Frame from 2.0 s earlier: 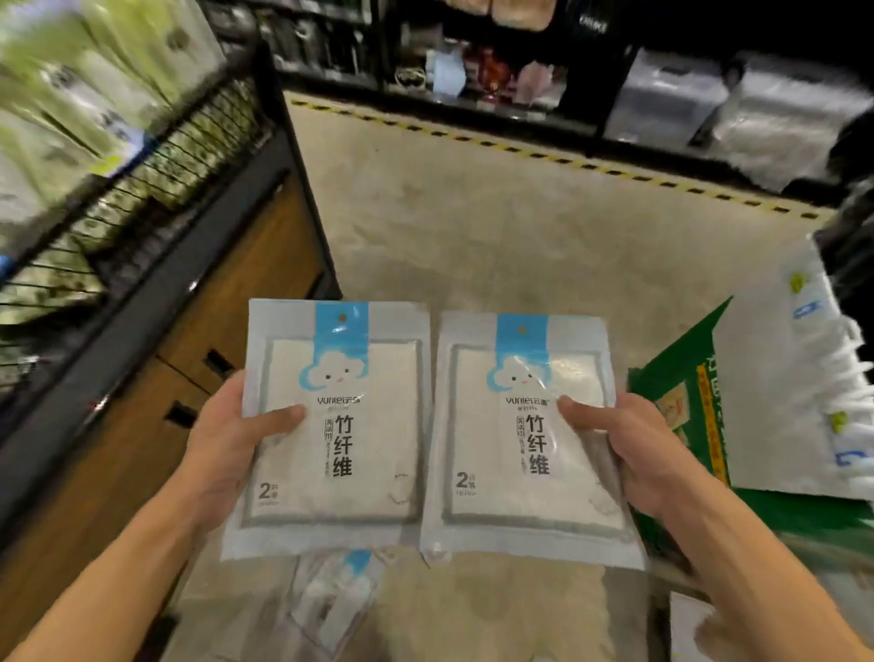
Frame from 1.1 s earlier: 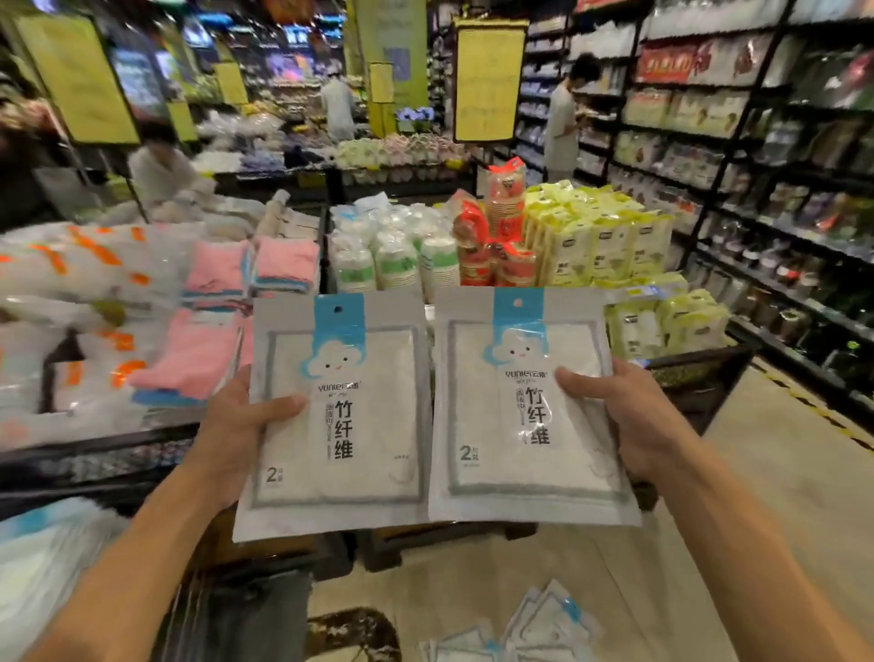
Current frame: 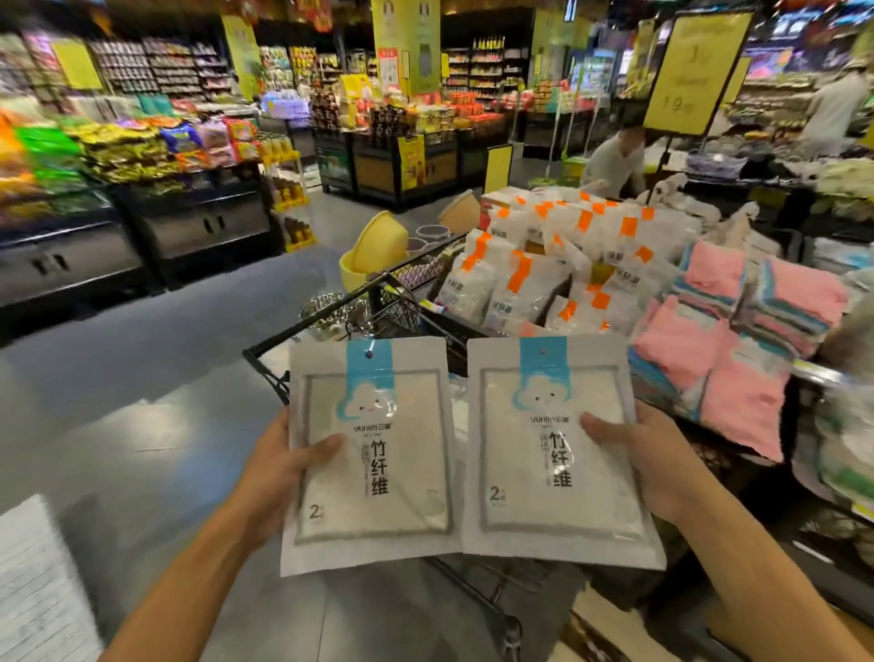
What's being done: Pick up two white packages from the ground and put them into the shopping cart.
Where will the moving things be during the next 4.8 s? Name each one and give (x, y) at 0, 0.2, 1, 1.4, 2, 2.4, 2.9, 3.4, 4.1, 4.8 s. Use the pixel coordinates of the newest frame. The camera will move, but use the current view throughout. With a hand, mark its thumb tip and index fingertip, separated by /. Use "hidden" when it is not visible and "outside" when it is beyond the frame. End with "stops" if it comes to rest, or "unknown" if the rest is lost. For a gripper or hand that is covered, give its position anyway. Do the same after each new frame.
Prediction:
white cloth package with blue tab: (371, 455) (360, 425) (397, 346) (412, 362) (425, 386) (426, 393) (430, 399) (430, 399) hidden hidden
white cloth package with blue tab: (557, 450) (516, 420) (494, 370) (480, 383) (479, 416) (477, 412) (475, 415) (475, 415) hidden hidden
left hand: (343, 444)/(332, 413) (335, 418)/(324, 393) (384, 346)/(381, 332) (403, 357)/(405, 348) (416, 379)/(414, 365) (419, 382)/(420, 380) (442, 339)/(444, 332) (530, 294)/(545, 281) (782, 506)/(821, 475) outside
right hand: (579, 422)/(576, 402) (536, 396)/(535, 381) (512, 362)/(517, 359) (495, 377)/(505, 378) (494, 408)/(506, 410) (493, 403)/(517, 400) (498, 365)/(528, 364) (567, 328)/(621, 334) outside unknown

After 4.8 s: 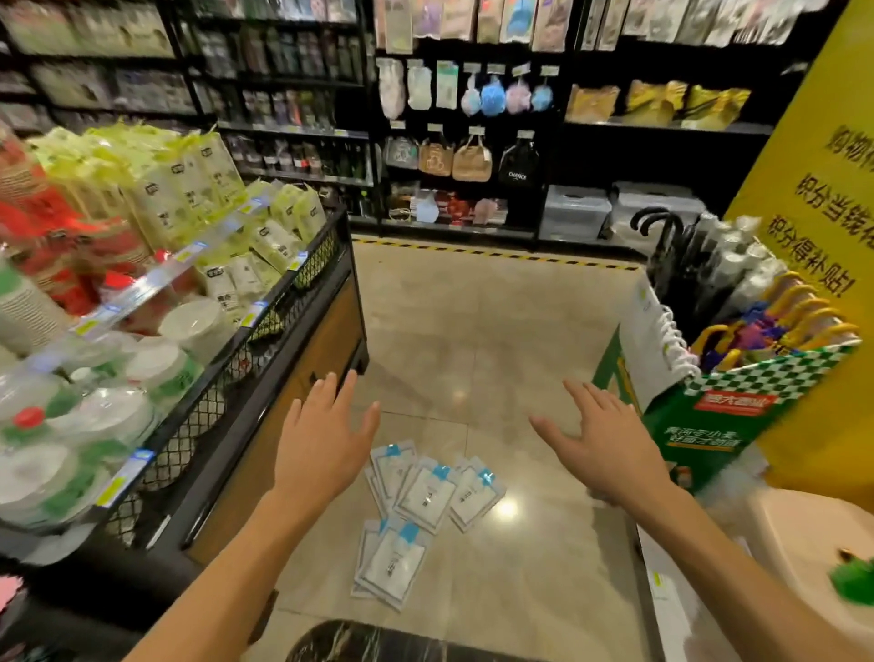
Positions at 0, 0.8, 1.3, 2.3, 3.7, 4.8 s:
white cloth package with blue tab: (411, 486) (411, 486) (411, 486) (411, 486) (305, 367) outside
white cloth package with blue tab: (430, 496) (430, 496) (430, 496) (430, 491) (386, 351) (40, 373)
left hand: (373, 400)/(347, 365) (404, 350)/(383, 336) (399, 424)/(386, 412) (408, 485)/(399, 473) (298, 371)/(280, 371) outside
right hand: (534, 410)/(568, 373) (496, 346)/(518, 329) (465, 415)/(488, 403) (432, 495)/(463, 487) (396, 340)/(395, 332) (46, 316)/outside

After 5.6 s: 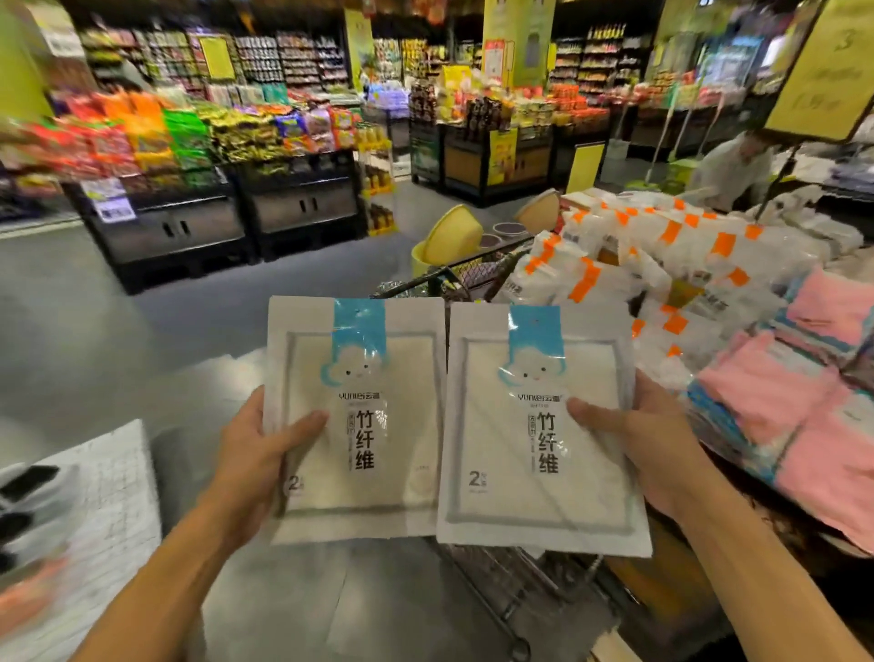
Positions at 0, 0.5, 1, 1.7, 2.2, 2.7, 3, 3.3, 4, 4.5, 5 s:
white cloth package with blue tab: (356, 419) (337, 353) (402, 317) (457, 361) (464, 381) (464, 385) (464, 369) (464, 374) (464, 374) hidden hidden
white cloth package with blue tab: (542, 427) (475, 378) (516, 361) (524, 434) (518, 456) (517, 458) (513, 437) (511, 439) (511, 439) hidden hidden
left hand: (339, 419)/(314, 391) (323, 345)/(305, 343) (382, 316)/(377, 304) (449, 356)/(451, 351) (456, 373)/(456, 357) (460, 380)/(463, 369) (471, 359)/(474, 351) (490, 329)/(496, 318) (600, 327)/(618, 308) (762, 521)/(810, 493) outside
right hand: (566, 410)/(577, 373) (485, 346)/(488, 324) (528, 329)/(535, 315) (529, 392)/(545, 391) (524, 416)/(541, 418) (523, 420)/(547, 414) (524, 394)/(553, 395) (531, 363)/(564, 362) (636, 371)/(700, 376) outside outside

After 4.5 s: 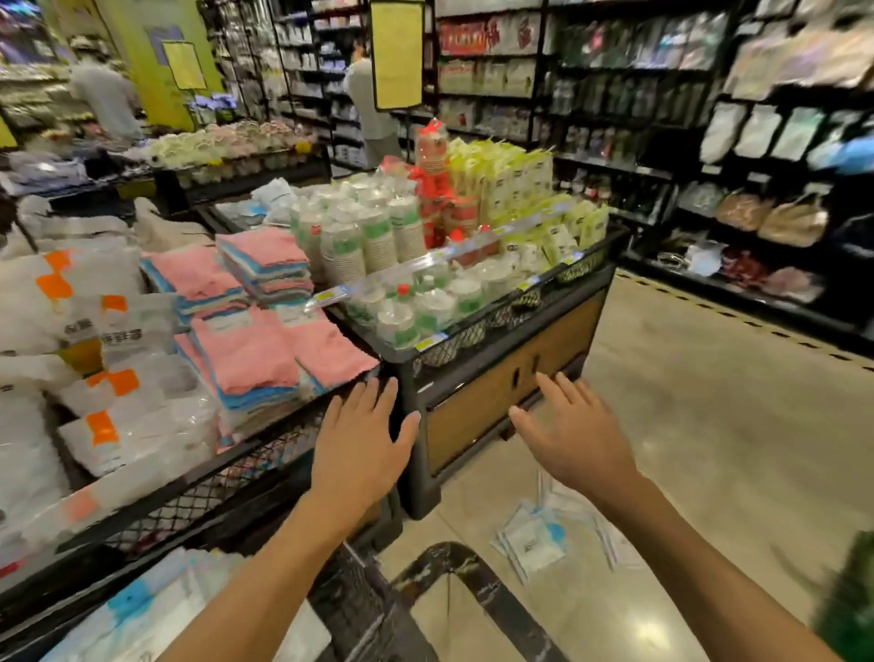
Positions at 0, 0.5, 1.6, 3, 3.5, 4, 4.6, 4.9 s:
white cloth package with blue tab: hidden (515, 524) (515, 524) (518, 529) (525, 513) (547, 421) (473, 258) (413, 229)
white cloth package with blue tab: (535, 541) (535, 541) (535, 541) (549, 558) (580, 536) (613, 422) (559, 218) (497, 204)
left hand: (415, 405)/(391, 368) (526, 372)/(514, 348) (559, 426)/(549, 414) (519, 529)/(510, 523) (520, 508)/(519, 501) (544, 418)/(534, 409) (472, 253)/(452, 248) (418, 217)/(384, 223)
right hand: (511, 402)/(536, 369) (635, 394)/(671, 380) (638, 452)/(661, 455) (555, 555)/(570, 564) (590, 536)/(594, 531) (626, 427)/(627, 424) (570, 237)/(570, 230) (504, 197)/(501, 188)

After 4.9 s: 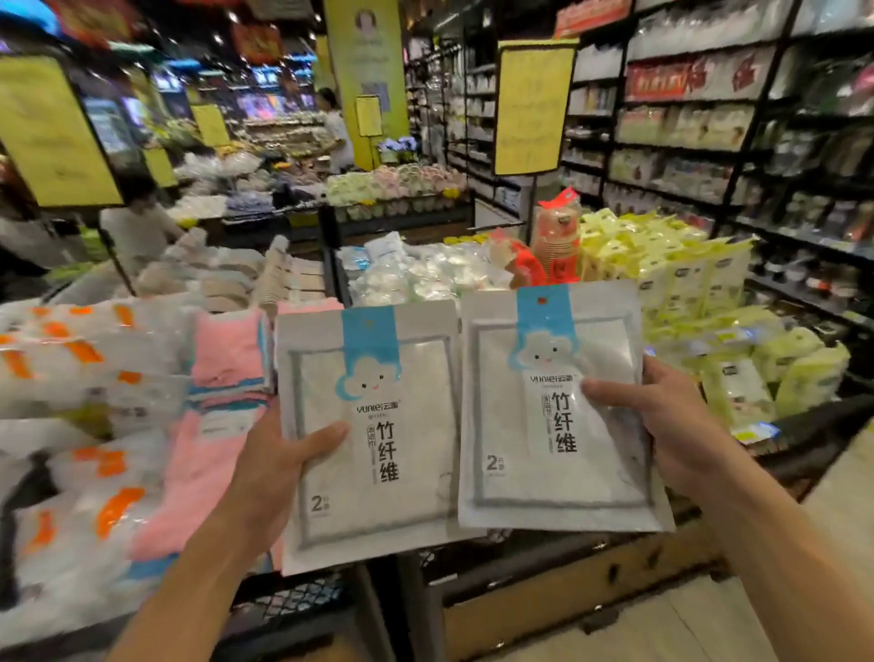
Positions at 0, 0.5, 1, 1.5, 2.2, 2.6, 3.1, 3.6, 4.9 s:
white cloth package with blue tab: (373, 434) outside hidden hidden hidden outside outside outside outside
white cloth package with blue tab: (559, 408) (302, 537) outside hidden outside outside outside outside outside
left hand: (361, 436)/(344, 399) outside unknown
right hand: (582, 392)/(582, 367) (326, 507)/(311, 475) unknown

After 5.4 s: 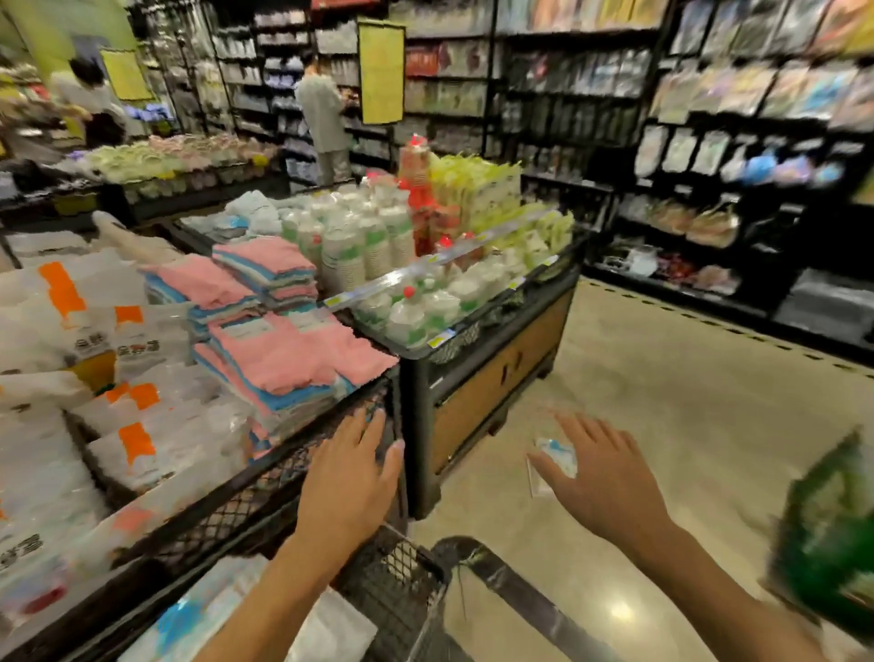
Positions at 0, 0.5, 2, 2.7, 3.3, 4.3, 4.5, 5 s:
white cloth package with blue tab: hidden hidden (682, 384) (682, 384) (625, 481) (647, 370) (649, 315) (600, 206)
white cloth package with blue tab: hidden (623, 513) (623, 513) (623, 513) (639, 529) (695, 408) (702, 349) (668, 216)
left hand: (400, 436)/(381, 404) (603, 382)/(579, 354) (661, 362)/(646, 358) (608, 473)/(605, 465) (611, 509)/(600, 493) (630, 377)/(624, 376) (628, 324)/(625, 322) (603, 197)/(588, 202)
right hand: (532, 443)/(552, 407) (747, 416)/(774, 397) (748, 394)/(773, 409) (637, 500)/(673, 521) (639, 530)/(658, 547) (706, 409)/(707, 406) (713, 349)/(714, 344) (683, 205)/(682, 201)

